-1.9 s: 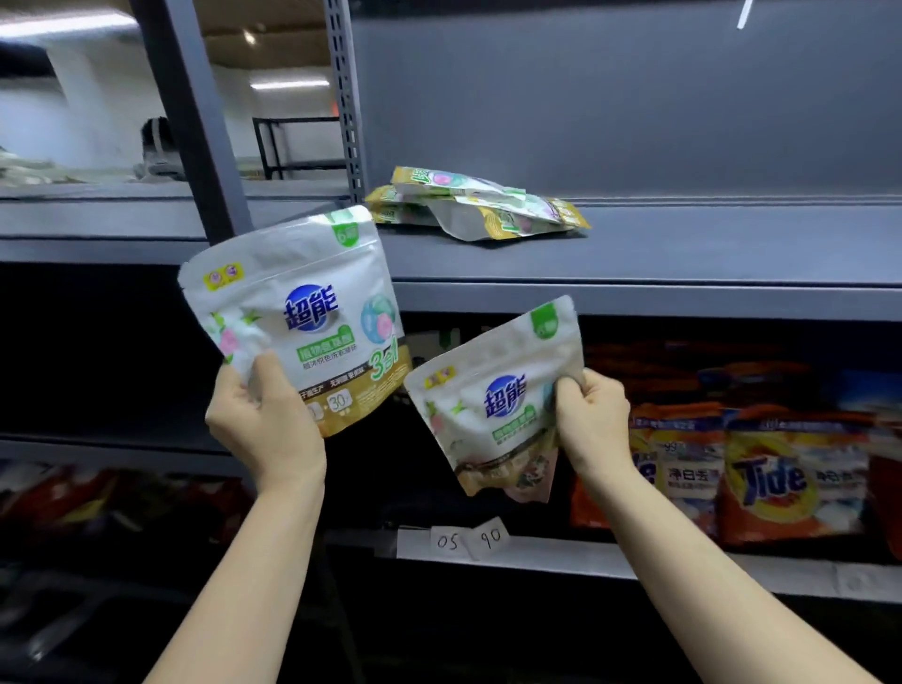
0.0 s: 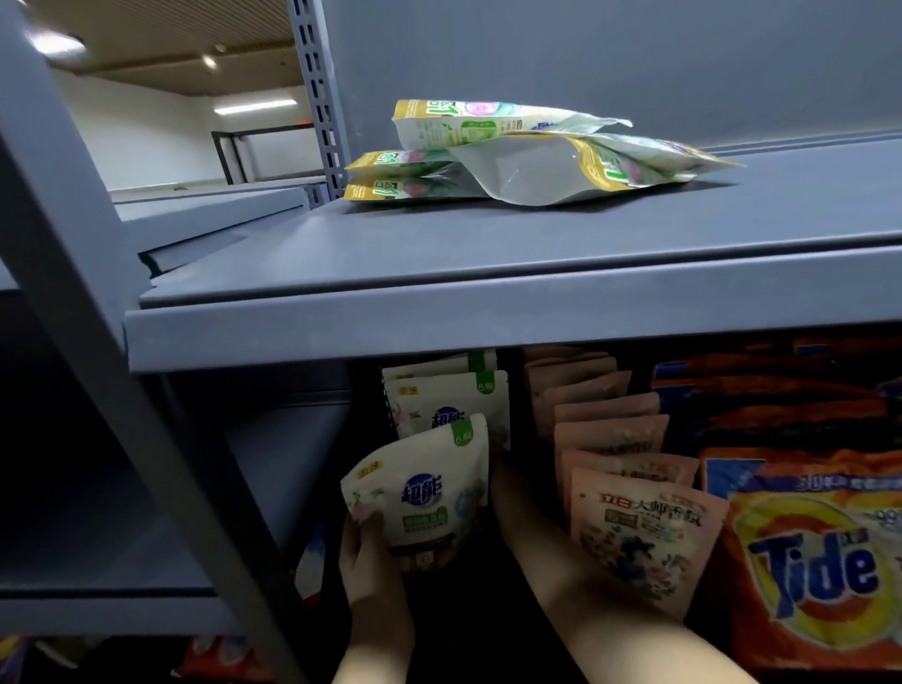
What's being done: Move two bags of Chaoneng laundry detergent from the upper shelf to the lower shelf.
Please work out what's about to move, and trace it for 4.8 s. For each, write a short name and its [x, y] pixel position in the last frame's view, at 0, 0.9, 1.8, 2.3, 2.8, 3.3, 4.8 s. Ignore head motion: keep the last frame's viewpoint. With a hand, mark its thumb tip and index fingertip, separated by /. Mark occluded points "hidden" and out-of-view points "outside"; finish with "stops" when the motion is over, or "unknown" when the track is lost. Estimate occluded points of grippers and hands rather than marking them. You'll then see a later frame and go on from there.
white Chaoneng detergent pouch: [420, 496] [450, 446] [459, 451] stops
white Chaoneng detergent pouch: [448, 402] [445, 380] hidden hidden hidden hidden hidden
white Chaoneng detergent pouch: [493, 123] [493, 123] [493, 123] [529, 124] [528, 140] [544, 135] [448, 122]
white Chaoneng detergent pouch: [550, 168] [550, 168] [550, 168] [583, 179] [577, 199] [652, 160] [615, 170]
left hand: [370, 506]/[369, 487] [423, 457]/[378, 460] [644, 132]/[575, 259] [479, 55]/[459, 32] [480, 108]/[477, 106] [565, 113]/[518, 128] outside
right hand: [494, 447]/[487, 455] [493, 481]/[504, 470] [732, 342]/[732, 422] [733, 119]/[756, 150] [694, 109]/[666, 139] [870, 4]/[840, 22] [655, 65]/[687, 150]

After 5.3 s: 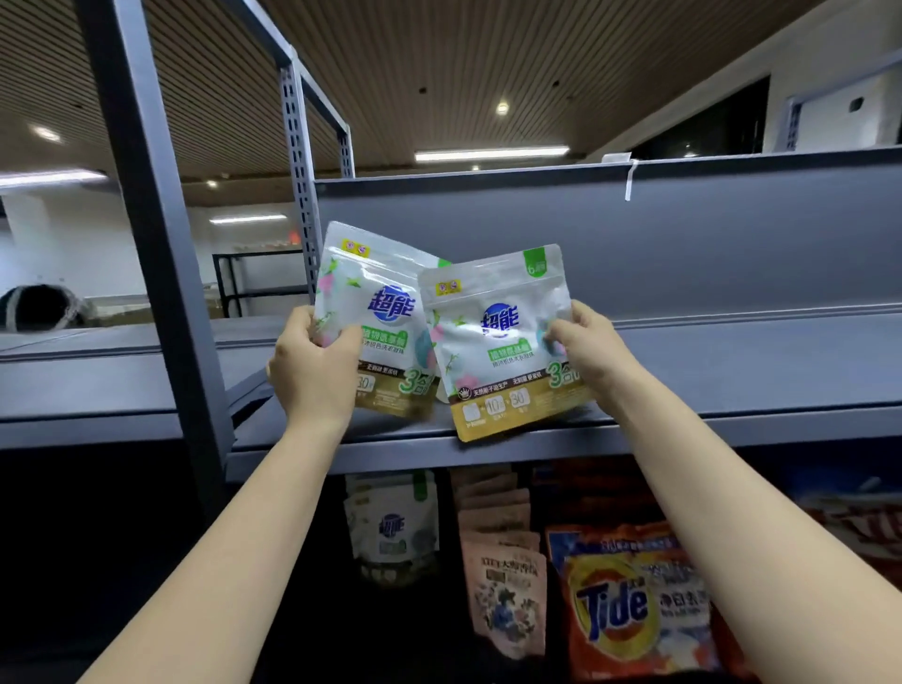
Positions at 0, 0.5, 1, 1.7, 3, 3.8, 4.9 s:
white Chaoneng detergent pouch: [381, 322] [310, 371] [299, 528] [337, 625] [371, 583] [391, 550] [388, 551]
white Chaoneng detergent pouch: [503, 343] [494, 381] [477, 510] [386, 532] [419, 537] [389, 494] hidden
left hand: [346, 327]/[337, 331] [285, 404]/[286, 399] [230, 542]/[235, 571] [286, 655]/[301, 631] [326, 589]/[335, 582] [388, 570]/[366, 552] [383, 571]/[385, 579]
right hand: [545, 336]/[534, 322] [550, 387]/[535, 388] [531, 507]/[522, 518] [415, 576]/[412, 561] [424, 563]/[424, 556] [416, 573]/[436, 548] [428, 590]/[430, 545]

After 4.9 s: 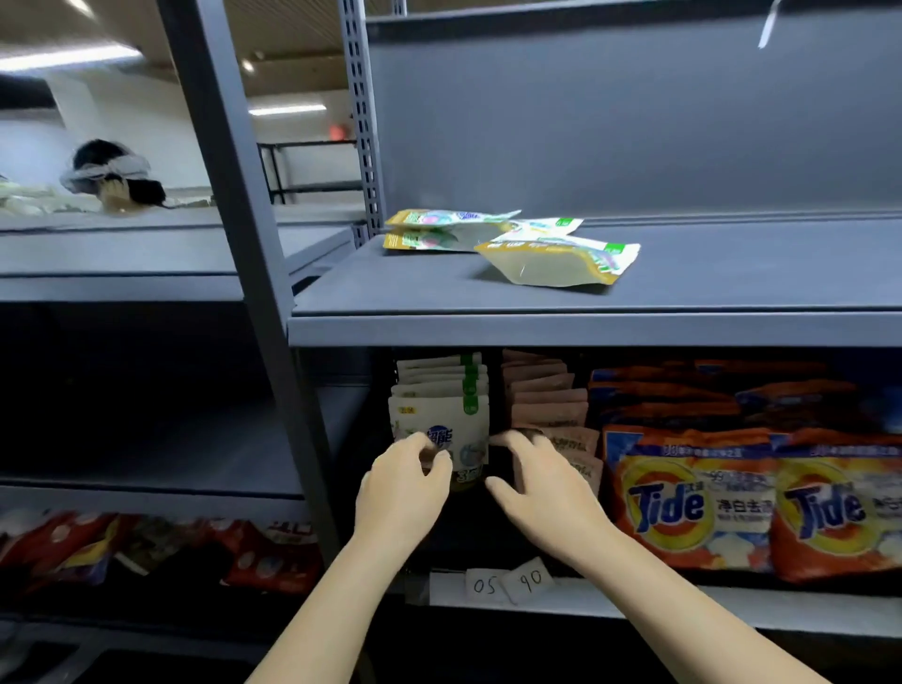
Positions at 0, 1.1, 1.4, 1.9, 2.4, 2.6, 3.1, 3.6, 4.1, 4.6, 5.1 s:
white Chaoneng detergent pouch: [448, 221] [477, 225] [460, 236] [475, 231] [475, 261] [478, 270] [459, 220] [451, 201] [411, 316] [416, 479] [424, 511]
white Chaoneng detergent pouch: [557, 260] [554, 259] [544, 266] [540, 268] [597, 240] [635, 188] [634, 191] [692, 177] [658, 310] [529, 457] [432, 448]
left hand: [442, 448]/[443, 457] [460, 201]/[456, 187] [449, 242]/[448, 220] [459, 208]/[460, 215] [463, 213]/[455, 220] [452, 229]/[431, 229] [420, 177]/[398, 183] [389, 182]/[404, 190] [344, 296]/[357, 315] [355, 458]/[371, 458] [374, 491]/[387, 487]
right hand: [486, 470]/[488, 431] [609, 253]/[654, 283] [574, 235]/[614, 265] [562, 255]/[610, 243] [669, 213]/[662, 203] [704, 119]/[695, 111] [672, 195]/[656, 191] [769, 190]/[758, 213] [756, 283]/[735, 323] [562, 435]/[551, 462] [486, 482]/[476, 487]

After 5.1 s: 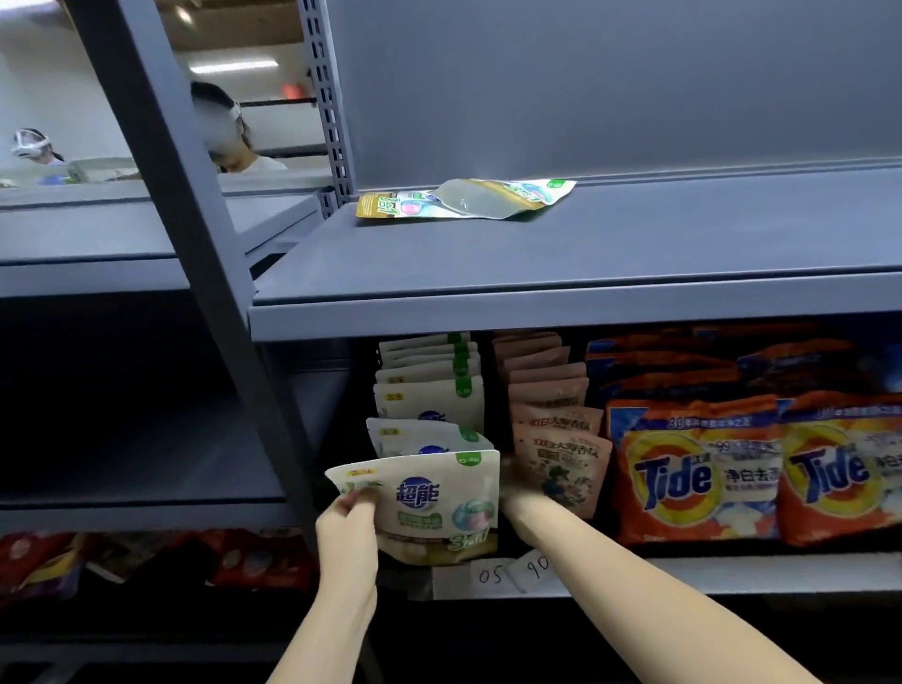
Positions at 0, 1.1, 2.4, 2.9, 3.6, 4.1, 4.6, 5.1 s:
white Chaoneng detergent pouch: [423, 505] [417, 466] [425, 452] [422, 437] stops
white Chaoneng detergent pouch: [427, 437] [417, 413] [421, 398] stops
white Chaoneng detergent pouch: [406, 206] [406, 206] [406, 206] [406, 206] [406, 206] [437, 207] [446, 224] [438, 252]
white Chaoneng detergent pouch: [503, 197] [503, 197] [503, 197] [503, 197] [503, 197] [505, 199] [502, 210] [525, 193]
left hand: [366, 490]/[381, 486] [366, 473]/[378, 460] [415, 458]/[374, 469] [425, 480]/[410, 488] [433, 196]/[432, 211] [429, 185]/[423, 171] [417, 186]/[417, 203] [416, 202]/[394, 207]
right hand: [488, 468]/[476, 473] [465, 445]/[447, 454] [464, 492]/[477, 473] [492, 488]/[489, 467] [577, 213]/[580, 236] [567, 186]/[575, 193] [500, 183]/[533, 194] [559, 187]/[563, 172]

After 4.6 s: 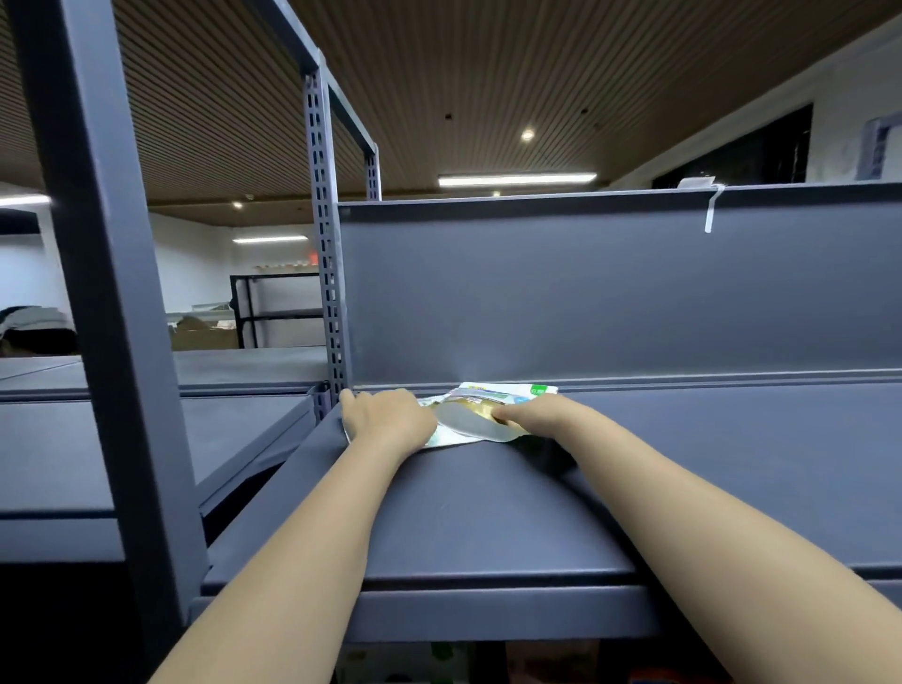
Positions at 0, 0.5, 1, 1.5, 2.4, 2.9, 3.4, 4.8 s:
white Chaoneng detergent pouch: [437, 430] [428, 457] [429, 410] [442, 393] outside outside outside outside
white Chaoneng detergent pouch: [493, 409] [515, 400] [565, 351] [601, 388] [547, 667] outside outside outside
left hand: [407, 409]/[407, 420] [405, 422]/[384, 421] [371, 389]/[368, 401] [397, 413]/[389, 409] outside outside outside outside
right hand: [489, 407]/[523, 409] [547, 417]/[550, 405] [616, 377]/[609, 384] [660, 409]/[645, 416] outside outside outside outside

